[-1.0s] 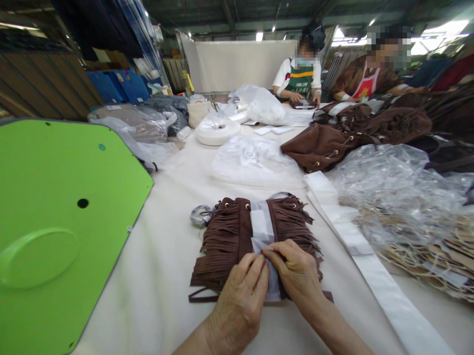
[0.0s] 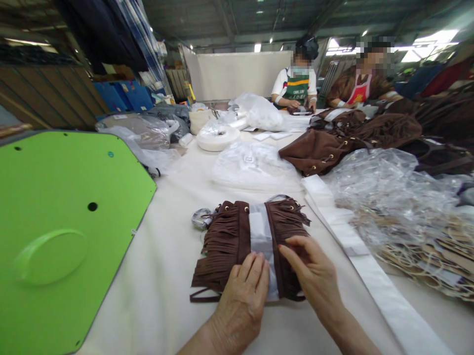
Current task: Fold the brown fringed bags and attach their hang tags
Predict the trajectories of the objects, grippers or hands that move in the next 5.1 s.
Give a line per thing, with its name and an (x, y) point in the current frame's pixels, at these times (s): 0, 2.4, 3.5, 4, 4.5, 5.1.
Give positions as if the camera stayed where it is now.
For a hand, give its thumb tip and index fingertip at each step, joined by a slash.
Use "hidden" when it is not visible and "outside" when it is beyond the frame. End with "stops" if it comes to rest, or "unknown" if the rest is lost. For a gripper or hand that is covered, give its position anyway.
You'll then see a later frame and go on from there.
small clear plastic piece: hidden hidden hidden outside (438, 339) (323, 263)

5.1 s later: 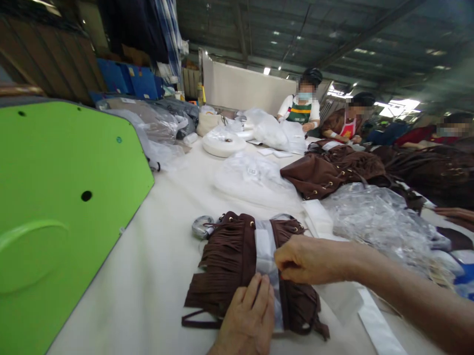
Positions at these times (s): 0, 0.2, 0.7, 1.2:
small clear plastic piece: (339, 298) (310, 282) (305, 276) (307, 269)
right hand: (288, 274)/(290, 282) (272, 263)/(272, 267) (267, 257)/(265, 258) (282, 262)/(269, 258)

